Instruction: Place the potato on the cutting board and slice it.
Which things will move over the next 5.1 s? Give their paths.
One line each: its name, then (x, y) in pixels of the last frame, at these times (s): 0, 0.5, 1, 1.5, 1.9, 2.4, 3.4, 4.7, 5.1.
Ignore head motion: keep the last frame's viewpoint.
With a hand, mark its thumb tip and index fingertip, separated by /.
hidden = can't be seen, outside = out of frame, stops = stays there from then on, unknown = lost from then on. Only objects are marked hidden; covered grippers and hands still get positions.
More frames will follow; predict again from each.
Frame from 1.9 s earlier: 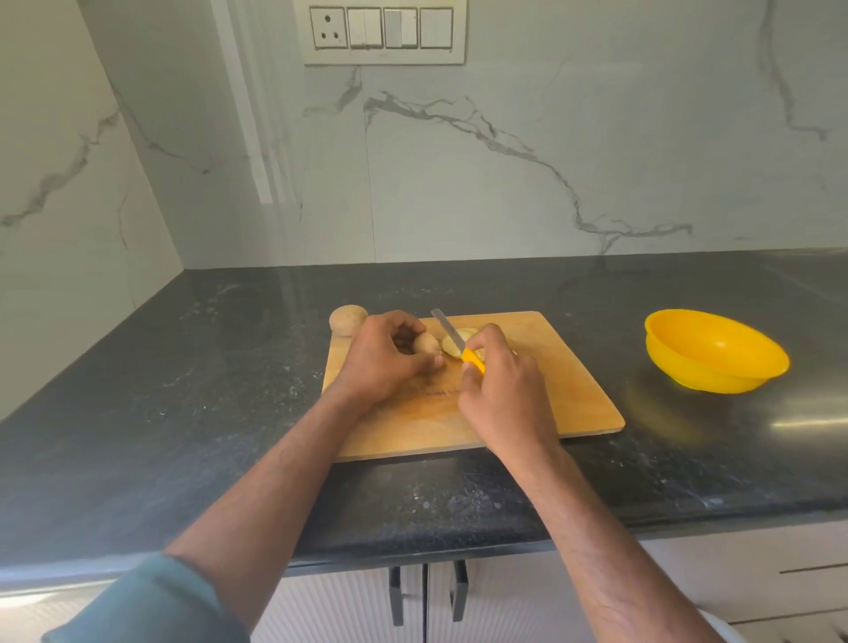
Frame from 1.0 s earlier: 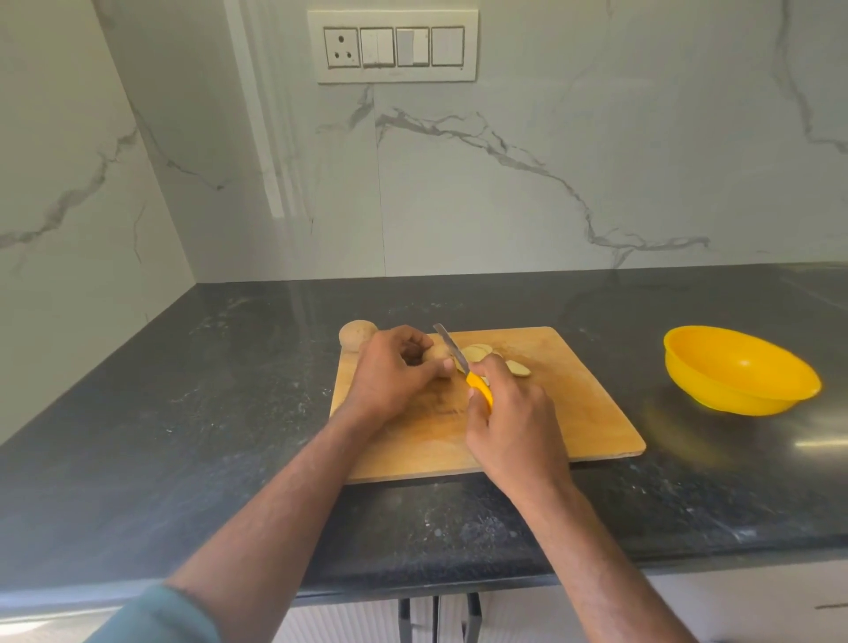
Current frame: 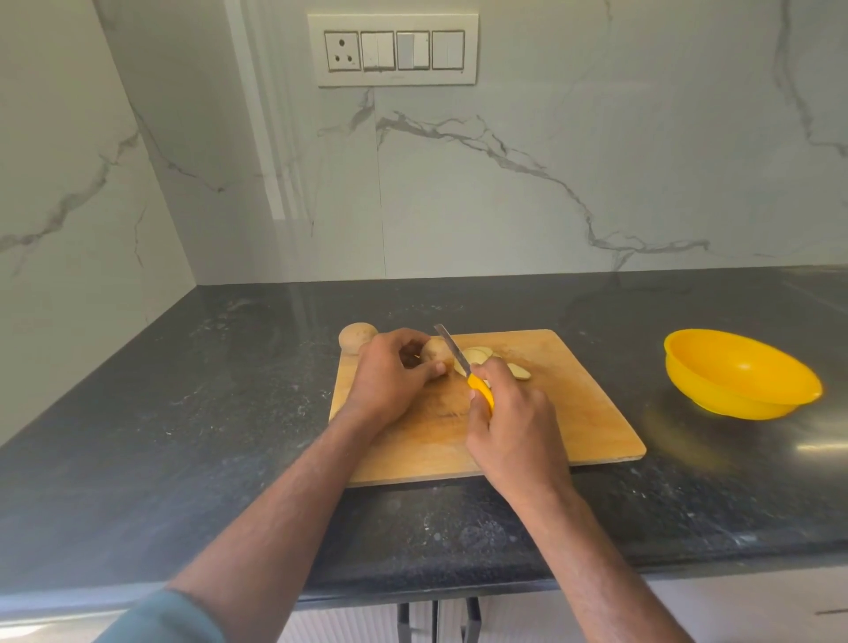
yellow-handled knife: (468, 370) (466, 370) (467, 379) (467, 378) (469, 376) (461, 374) (457, 368) (457, 390) (465, 394)
left hand: (445, 363)/(432, 336) (446, 359)/(435, 335) (448, 369)/(433, 353) (449, 374)/(432, 332) (440, 368)/(431, 334) (453, 370)/(427, 339) (449, 365)/(430, 344) (447, 366)/(428, 346) (444, 360)/(436, 335)
right hand: (471, 393)/(469, 374) (470, 391)/(468, 374) (474, 403)/(469, 382) (473, 398)/(466, 374) (474, 398)/(469, 376) (464, 397)/(461, 378) (463, 393)/(458, 368) (461, 402)/(452, 372) (474, 412)/(462, 386)

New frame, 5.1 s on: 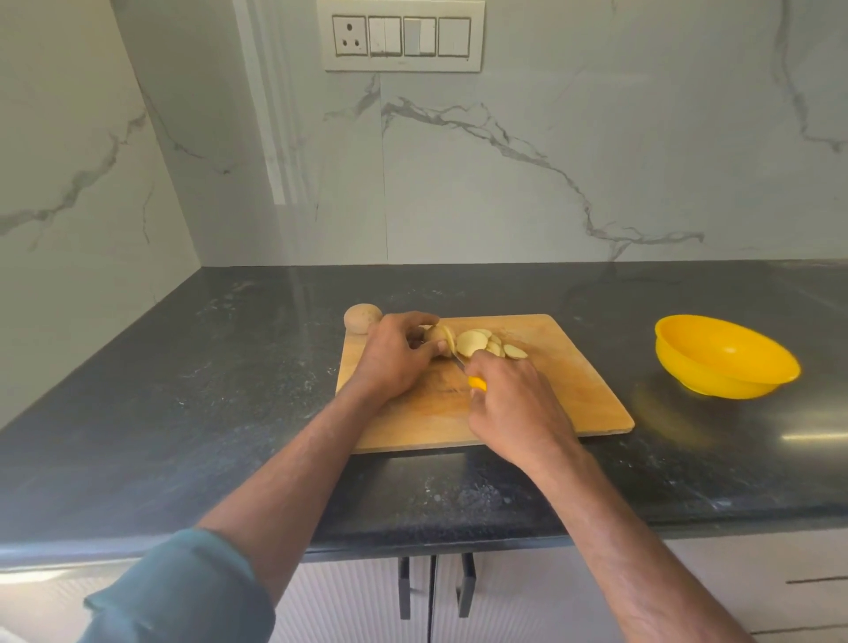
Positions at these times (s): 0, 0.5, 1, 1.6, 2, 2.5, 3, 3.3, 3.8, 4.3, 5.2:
yellow-handled knife: (465, 370) (472, 369) (481, 364) (461, 341) (462, 349) (460, 349) (457, 351) (449, 347) (445, 351) (450, 363) (488, 358)
left hand: (445, 340)/(438, 316) (451, 345)/(443, 319) (436, 343)/(424, 304) (447, 344)/(425, 324) (445, 339)/(428, 319) (445, 339)/(437, 338) (443, 338)/(434, 343) (438, 340)/(431, 342) (434, 338)/(429, 333) (434, 337)/(429, 329) (440, 344)/(427, 316)
right hand: (473, 387)/(463, 363) (482, 384)/(473, 371) (492, 377)/(485, 373) (465, 358)/(460, 335) (467, 364)/(461, 342) (463, 363)/(458, 339) (461, 364)/(455, 341) (459, 360)/(450, 338) (449, 356)/(439, 334) (455, 370)/(448, 347) (499, 372)/(488, 360)

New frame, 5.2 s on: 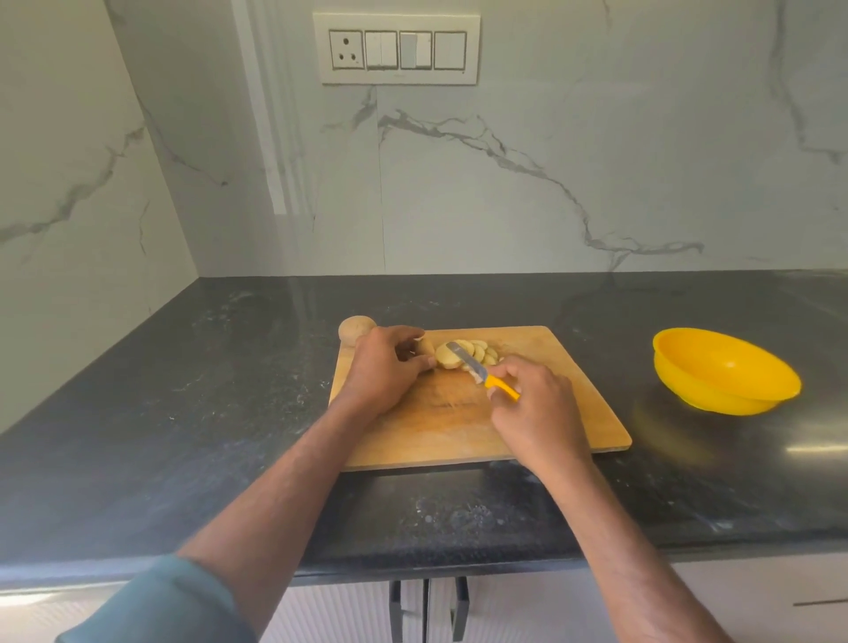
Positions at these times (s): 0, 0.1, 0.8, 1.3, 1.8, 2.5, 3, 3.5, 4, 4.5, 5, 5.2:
yellow-handled knife: (482, 373) (479, 368) (448, 365) (447, 363) (437, 361) (428, 362) (436, 377) (471, 368) (495, 350) (488, 352) (512, 332) (521, 331)
left hand: (434, 357)/(422, 329) (436, 360)/(418, 337) (426, 354)/(424, 344) (419, 349)/(427, 348) (415, 348)/(426, 350) (409, 349)/(420, 353) (407, 350)/(416, 355) (419, 351)/(418, 346) (433, 357)/(421, 339) (441, 358)/(437, 329) (436, 358)/(424, 314) (454, 360)/(430, 327)
right hand: (493, 387)/(482, 375) (489, 386)/(480, 370) (454, 380)/(447, 361) (454, 379)/(446, 359) (444, 373)/(437, 353) (433, 368)/(426, 347) (445, 389)/(437, 364) (484, 381)/(471, 368) (500, 367)/(495, 344) (494, 367)/(488, 345) (522, 346)/(512, 333) (524, 347)/(522, 331)

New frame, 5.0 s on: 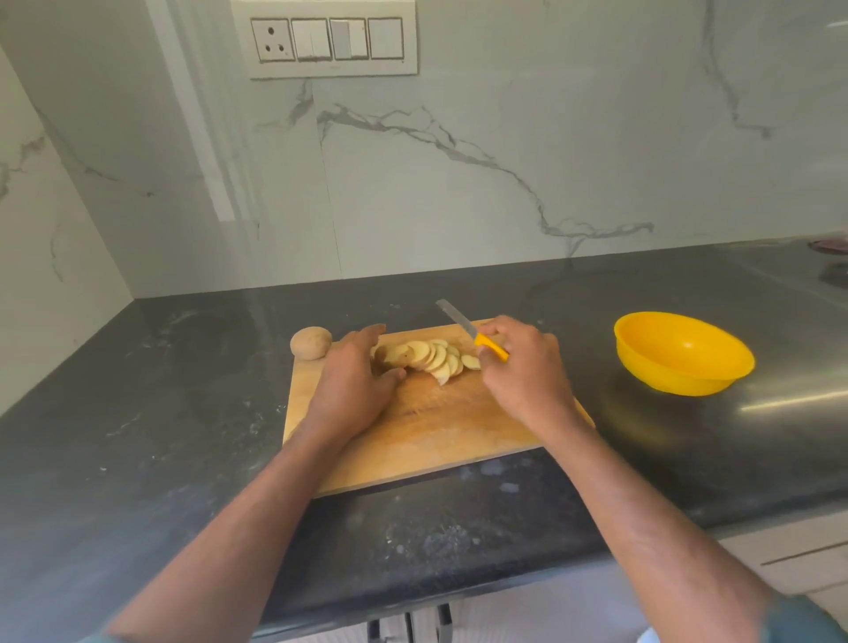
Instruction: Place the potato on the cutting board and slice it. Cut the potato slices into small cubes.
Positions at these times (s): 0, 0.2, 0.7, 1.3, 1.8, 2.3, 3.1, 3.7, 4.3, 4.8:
yellow-handled knife: (474, 333) (483, 331) (468, 335) (448, 338) (443, 342) (444, 344) (444, 357) (450, 384) (441, 394) (439, 397)
partly sliced potato: (386, 355) (389, 353) (389, 351) (388, 349) (386, 348) (379, 349) (398, 400) (386, 389) (394, 384) (395, 378)
left hand: (399, 366)/(382, 321) (417, 368)/(390, 334) (422, 365)/(390, 327) (392, 357)/(390, 331) (391, 356)/(385, 338) (385, 358)/(385, 340) (426, 408)/(422, 385) (416, 388)/(398, 387) (415, 387)/(409, 374) (417, 391)/(419, 348)
right hand: (485, 347)/(474, 334) (488, 347)/(484, 330) (463, 367)/(470, 328) (435, 366)/(448, 326) (433, 372)/(442, 337) (437, 368)/(442, 338) (451, 369)/(446, 353) (459, 393)/(447, 371) (449, 403)/(437, 372) (448, 406)/(433, 373)

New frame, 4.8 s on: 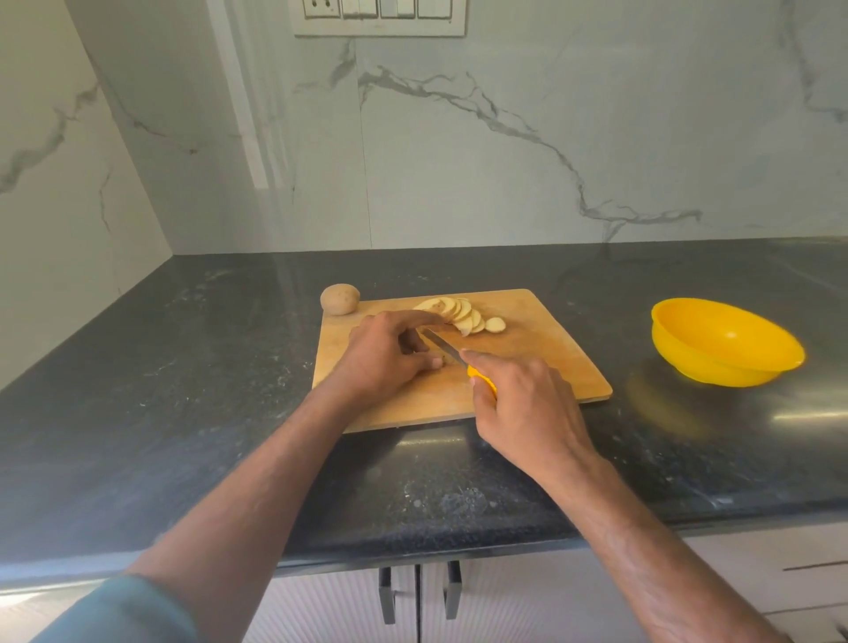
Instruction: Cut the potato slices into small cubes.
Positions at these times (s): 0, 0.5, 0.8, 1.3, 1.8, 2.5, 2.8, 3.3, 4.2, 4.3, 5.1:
yellow-handled knife: (465, 365) (458, 363) (468, 371) (494, 378) (481, 347) (457, 363) (453, 364) (461, 375) (475, 355) (471, 361) (450, 364)
left hand: (442, 359)/(447, 317) (443, 358)/(454, 350) (442, 358)/(452, 351) (441, 356)/(453, 348) (446, 357)/(448, 327) (438, 358)/(428, 326) (439, 359)/(451, 343) (432, 357)/(444, 349) (436, 359)/(434, 335) (434, 362)/(430, 336) (431, 360)/(421, 336)
right hand: (473, 373)/(460, 341) (466, 378)/(453, 342) (480, 392)/(464, 353) (512, 398)/(495, 367) (487, 359)/(476, 331) (468, 381)/(455, 350) (459, 381)/(448, 350) (465, 396)/(451, 361) (483, 363)/(471, 335) (480, 372)/(467, 347) (460, 381)/(450, 350)

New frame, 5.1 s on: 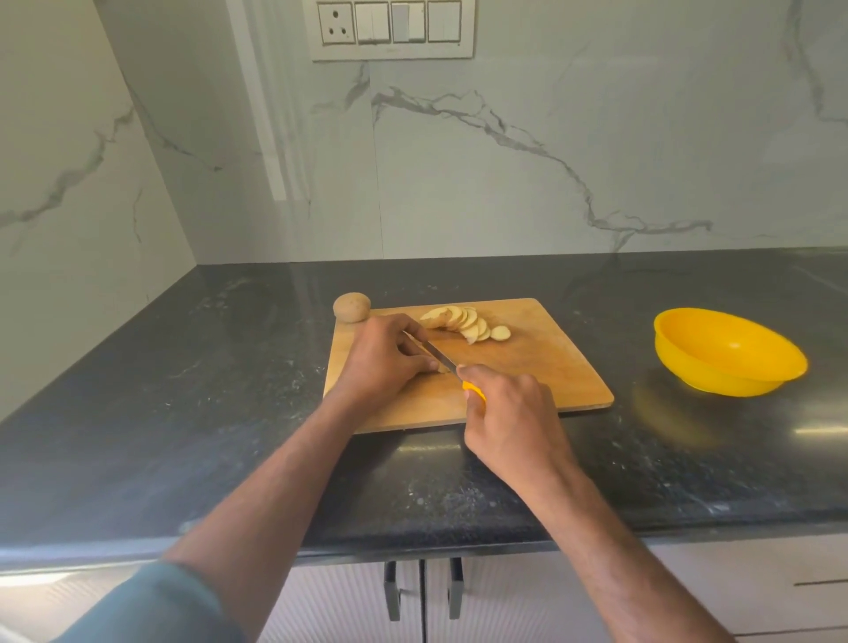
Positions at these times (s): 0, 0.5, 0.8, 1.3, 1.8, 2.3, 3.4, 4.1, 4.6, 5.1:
yellow-handled knife: (454, 370) (456, 379) (493, 410) (500, 368) (489, 376) (477, 380) (460, 370) (480, 386) (467, 379) (455, 376)
partly sliced potato: (424, 353) (425, 359) (432, 360) stops
left hand: (437, 366)/(428, 343) (430, 366)/(443, 354) (431, 362)/(446, 354) (439, 366)/(464, 365) (448, 362)/(442, 344) (449, 361)/(444, 350) (447, 361)/(442, 361) (446, 360)/(436, 349) (440, 359)/(436, 356) (439, 359)/(439, 360)
right hand: (464, 386)/(455, 356) (463, 393)/(451, 367) (504, 425)/(488, 398) (513, 386)/(502, 363) (498, 391)/(487, 363) (486, 399)/(475, 368) (465, 380)/(458, 351) (484, 405)/(477, 376) (471, 394)/(463, 365) (462, 395)/(454, 370)

